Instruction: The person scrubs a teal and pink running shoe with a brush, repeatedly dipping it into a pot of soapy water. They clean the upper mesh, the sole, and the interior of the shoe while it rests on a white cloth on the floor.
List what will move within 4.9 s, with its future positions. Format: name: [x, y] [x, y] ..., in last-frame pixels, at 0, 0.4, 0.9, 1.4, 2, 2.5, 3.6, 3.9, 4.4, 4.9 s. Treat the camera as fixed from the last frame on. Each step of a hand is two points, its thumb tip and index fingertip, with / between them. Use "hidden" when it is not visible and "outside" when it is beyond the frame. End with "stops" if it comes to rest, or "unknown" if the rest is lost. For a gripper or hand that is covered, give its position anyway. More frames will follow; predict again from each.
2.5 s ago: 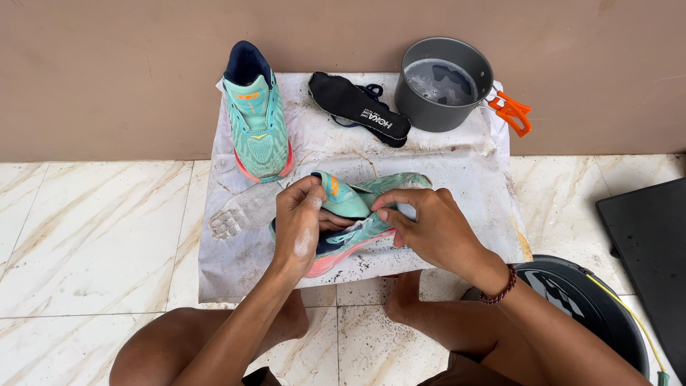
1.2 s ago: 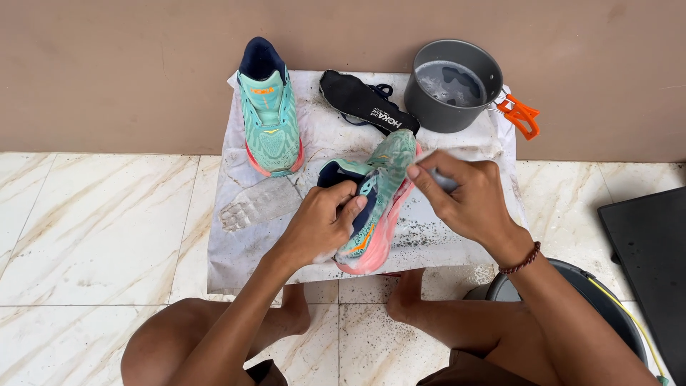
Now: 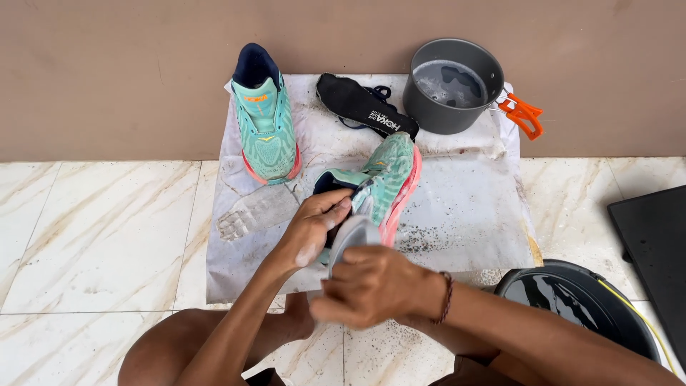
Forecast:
teal and pink running shoe: [373, 198] [371, 193] [374, 198] [369, 200] [369, 212] [368, 213] [362, 209] [370, 200] [365, 199] [362, 200]
grey scrubbing brush: [352, 242] [363, 210] [364, 231] [370, 231] [401, 190] [396, 180] [381, 189] [350, 246] [364, 217] [366, 200]
left hand: [346, 205]/[361, 201] [347, 206]/[361, 206] [350, 206]/[362, 197] [348, 199]/[363, 194] [355, 203]/[369, 198] [352, 202]/[366, 197] [339, 199]/[349, 213] [339, 201]/[352, 211] [338, 199]/[351, 209] [342, 210]/[353, 223]
right hand: [321, 288]/[335, 304] [342, 241]/[358, 259] [336, 262]/[360, 287] [361, 255]/[386, 253] [396, 172]/[413, 195] [389, 161]/[411, 185] [373, 188]/[387, 205] [331, 290]/[344, 295] [358, 224]/[370, 241] [354, 205]/[371, 226]

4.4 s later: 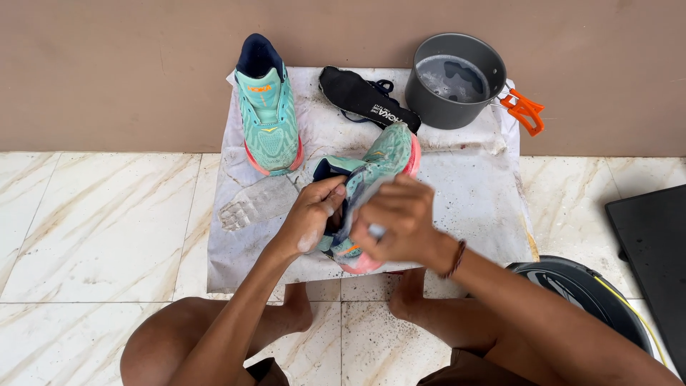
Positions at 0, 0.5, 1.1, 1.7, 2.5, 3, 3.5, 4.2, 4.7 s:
grey scrubbing brush: [367, 206] [369, 188] [360, 199] [346, 240] [373, 178] [364, 214] [351, 236] [341, 232] [343, 254]
left hand: [340, 189]/[353, 200] [344, 200]/[354, 213] [348, 204]/[366, 207] [353, 194]/[363, 205] [348, 185]/[356, 206] [349, 184]/[349, 218] [354, 180]/[324, 206] [328, 174]/[331, 212] [346, 176]/[326, 222]
right hand: [360, 212]/[372, 229] [357, 194]/[374, 214] [349, 213]/[366, 240] [323, 285]/[349, 292] [358, 187]/[383, 211] [348, 243]/[368, 258] [321, 277]/[353, 291] [319, 271]/[342, 283] [317, 284]/[342, 306]

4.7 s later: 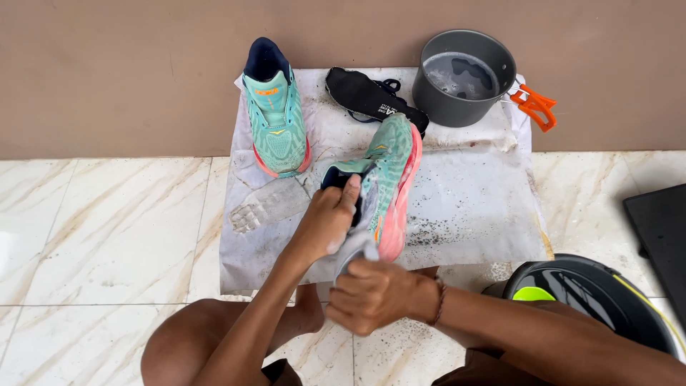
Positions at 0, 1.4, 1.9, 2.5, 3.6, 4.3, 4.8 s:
grey scrubbing brush: [356, 255] [390, 220] [402, 210] [397, 225] [383, 239] [384, 261] [400, 222]
left hand: [358, 176]/[338, 223] [349, 169]/[350, 205] [350, 183]/[345, 180] [353, 193]/[352, 167] [354, 187]/[348, 191] [356, 211]/[361, 174] [366, 185]/[342, 204]
right hand: [330, 286]/[356, 307] [385, 209]/[405, 231] [384, 211]/[410, 222] [391, 243]/[409, 255] [365, 285]/[392, 287] [365, 301]/[388, 316] [386, 231]/[404, 242]

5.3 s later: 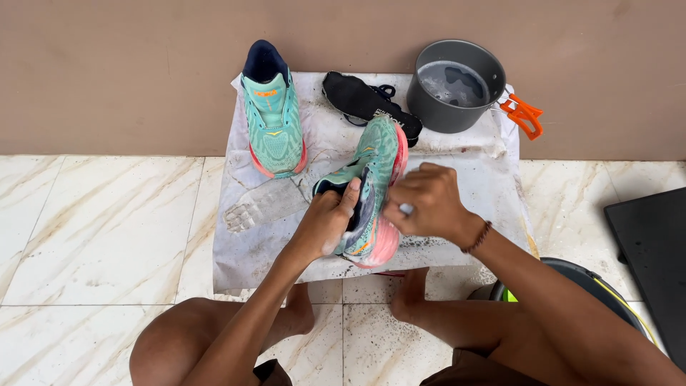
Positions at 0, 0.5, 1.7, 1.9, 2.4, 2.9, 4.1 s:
teal and pink running shoe: [369, 191] [370, 188] [371, 186] [366, 176] [370, 169] [371, 173] [368, 193]
grey scrubbing brush: [399, 204] [376, 254] [417, 216] [434, 203] [396, 207] [422, 188] [439, 194]
left hand: [354, 185]/[343, 210] [353, 182]/[355, 219] [350, 248]/[376, 211] [370, 229]/[381, 190] [379, 231]/[390, 196] [390, 224]/[388, 196] [393, 225]/[400, 199]
right hand: [388, 199]/[405, 211] [354, 290]/[371, 301] [406, 207]/[419, 225] [426, 187]/[447, 219] [382, 216]/[392, 245] [417, 182]/[434, 215] [439, 178]/[461, 215]

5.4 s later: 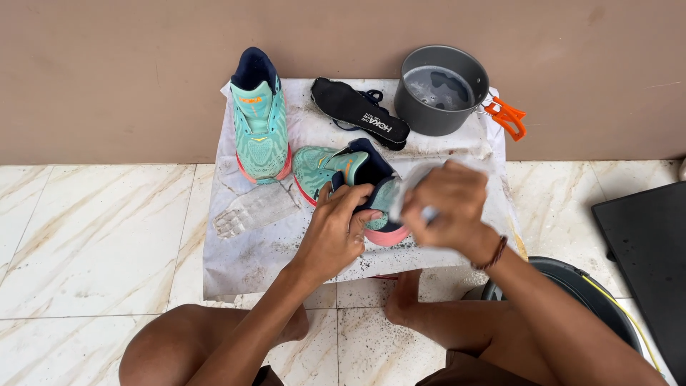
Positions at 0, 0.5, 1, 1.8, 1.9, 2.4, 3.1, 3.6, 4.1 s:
grey scrubbing brush: [413, 193] [395, 208] [407, 179] [400, 202] [420, 185] [407, 188] [406, 180] [429, 175] [395, 203]
left hand: [374, 214]/[376, 194] [372, 215]/[376, 194] [362, 221]/[380, 197] [358, 214]/[371, 189] [362, 212]/[374, 187] [368, 216]/[382, 197] [364, 213]/[377, 193] [364, 213]/[373, 191] [358, 205]/[365, 183]
right hand: [408, 191]/[422, 218] [390, 208]/[400, 230] [408, 172]/[417, 196] [391, 212]/[405, 236] [417, 181]/[425, 207] [406, 188]/[414, 213] [404, 175]/[415, 199] [423, 159]/[429, 184] [390, 214]/[399, 234]

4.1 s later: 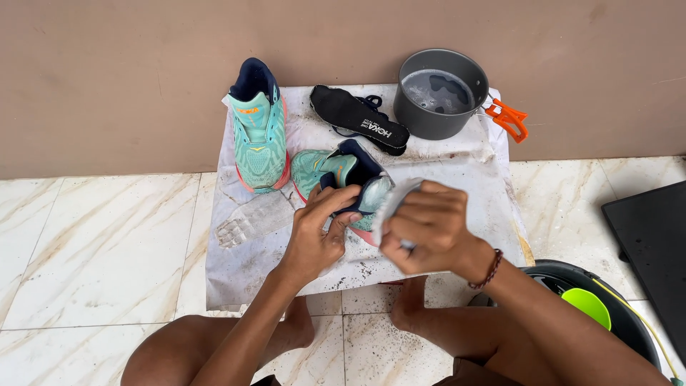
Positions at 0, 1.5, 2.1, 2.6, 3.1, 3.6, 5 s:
teal and pink running shoe: [345, 184] [362, 191] [354, 183] [355, 181] [355, 184] [354, 188] [366, 200]
grey scrubbing brush: [392, 210] [426, 195] [381, 220] [376, 229] [378, 228] [387, 226] [418, 193]
left hand: [357, 212]/[363, 190] [364, 215]/[371, 193] [362, 215]/[365, 198] [356, 211]/[361, 194] [363, 213]/[367, 197] [357, 213]/[361, 198] [362, 222]/[370, 209]
right hand: [387, 222]/[397, 242] [422, 180]/[440, 218] [373, 237]/[381, 260] [378, 253]/[390, 274] [361, 254]/[381, 279] [383, 237]/[395, 261] [410, 176]/[437, 201]

